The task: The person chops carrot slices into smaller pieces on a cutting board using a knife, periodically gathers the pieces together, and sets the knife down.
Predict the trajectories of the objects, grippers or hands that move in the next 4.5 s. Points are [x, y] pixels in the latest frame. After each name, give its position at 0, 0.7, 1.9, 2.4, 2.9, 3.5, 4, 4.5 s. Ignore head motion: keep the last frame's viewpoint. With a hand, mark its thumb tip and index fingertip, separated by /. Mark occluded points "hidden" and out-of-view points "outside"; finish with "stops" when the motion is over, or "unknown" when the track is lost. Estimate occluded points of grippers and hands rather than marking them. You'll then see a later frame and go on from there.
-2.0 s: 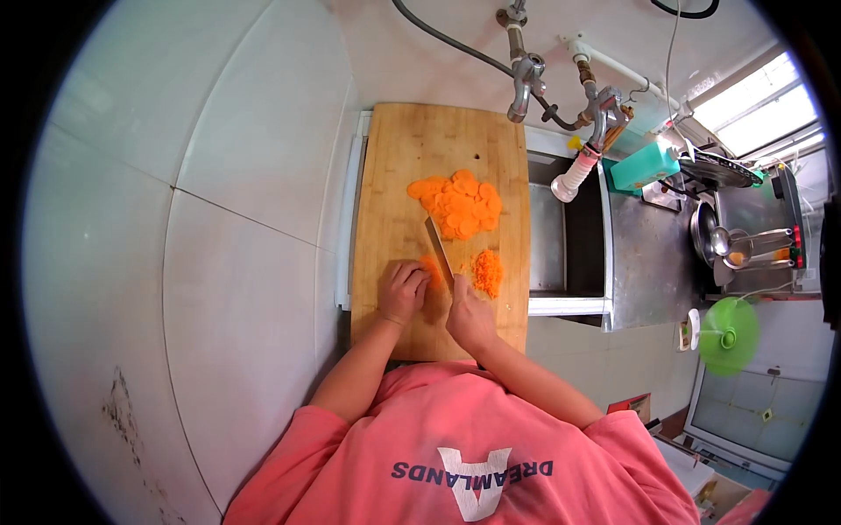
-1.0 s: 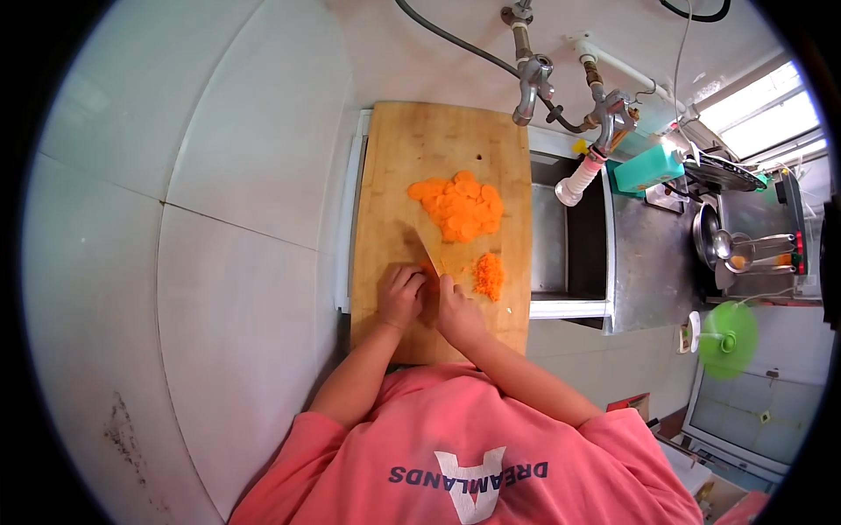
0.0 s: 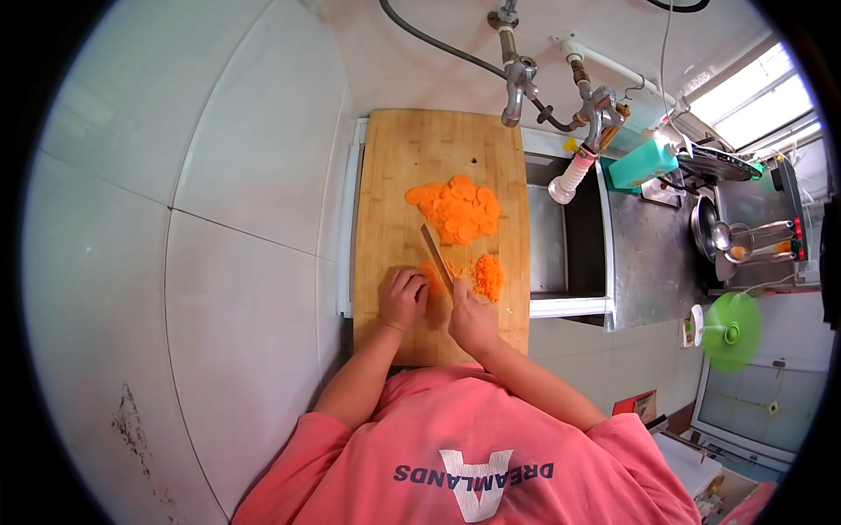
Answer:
kitchen knife with black handle: [439, 262] [434, 265] [461, 256] [452, 265] [447, 268] [431, 269] stops
right hand: [457, 315]/[460, 290] [454, 311]/[454, 294] [474, 306]/[476, 285] [470, 314]/[467, 291] [468, 313]/[466, 294] [453, 318]/[452, 299] stops

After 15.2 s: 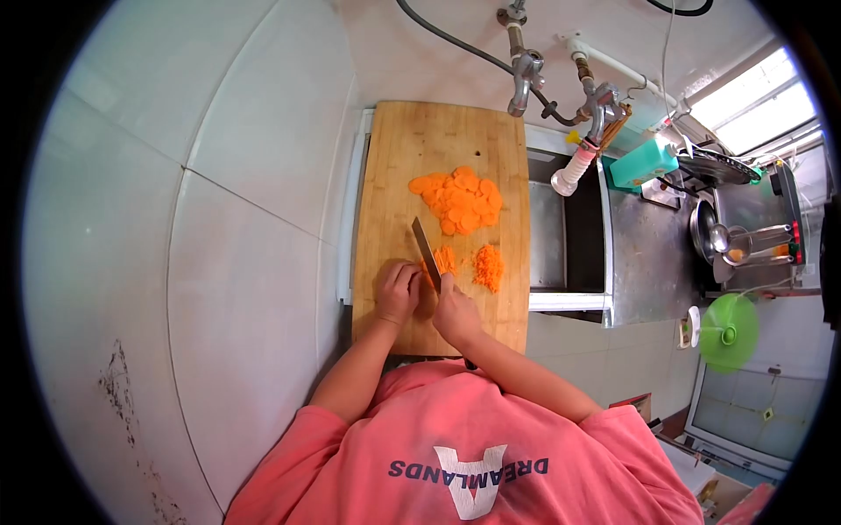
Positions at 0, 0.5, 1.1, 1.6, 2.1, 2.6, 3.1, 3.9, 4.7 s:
kitchen knife with black handle: [428, 257] [425, 256] [448, 251] [441, 251] [444, 249] [452, 248] [443, 240] [429, 262] [436, 300]
left hand: [416, 273]/[417, 269] [419, 281]/[420, 275] [424, 285]/[420, 275] [425, 277]/[419, 274] [425, 284]/[429, 271] [397, 247]/[396, 243] [422, 278]/[417, 273] [394, 273]/[391, 277] [427, 260]/[411, 247]
right hand: [444, 305]/[446, 288] [440, 307]/[444, 286] [453, 300]/[461, 280] [459, 298]/[461, 281] [454, 288]/[462, 276] [471, 292]/[474, 283] [462, 288]/[466, 268] [465, 283]/[461, 273] [463, 308]/[466, 306]

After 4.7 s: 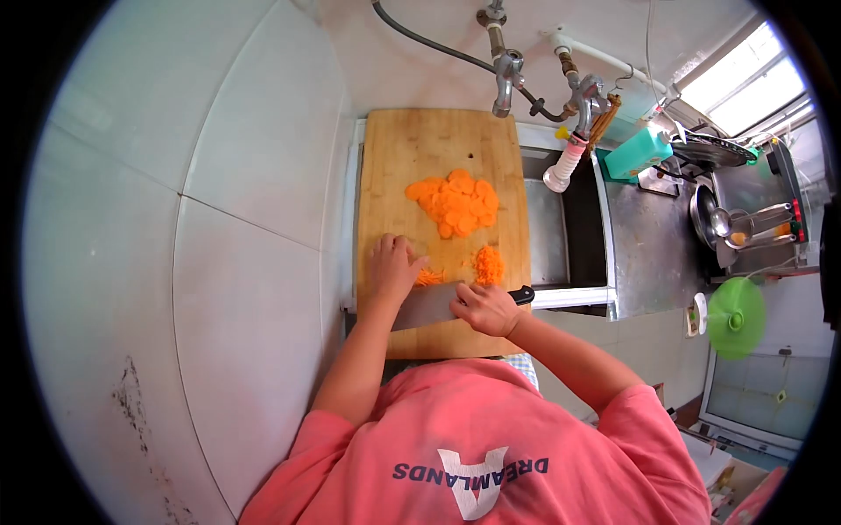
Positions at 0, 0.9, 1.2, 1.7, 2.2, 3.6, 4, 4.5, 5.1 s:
kitchen knife with black handle: [436, 303] [453, 299] [446, 300] [446, 303] [470, 275] [450, 269] [448, 267] stops
right hand: [464, 310]/[466, 308] [491, 317]/[490, 313] [483, 318]/[483, 315] [483, 325]/[482, 320] [491, 310]/[496, 309] [468, 304]/[475, 301] [464, 301]/[471, 298] [460, 295]/[466, 286] [462, 298]/[466, 290]

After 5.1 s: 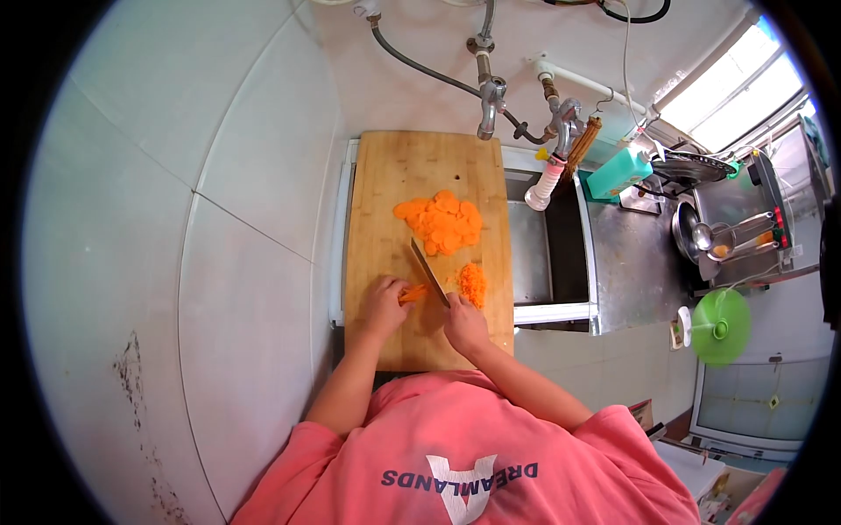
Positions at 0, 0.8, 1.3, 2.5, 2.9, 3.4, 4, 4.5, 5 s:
right hand: [447, 311]/[451, 304] [446, 313]/[446, 297] [442, 309]/[445, 295] [440, 307]/[446, 297] [436, 315]/[440, 298] stops

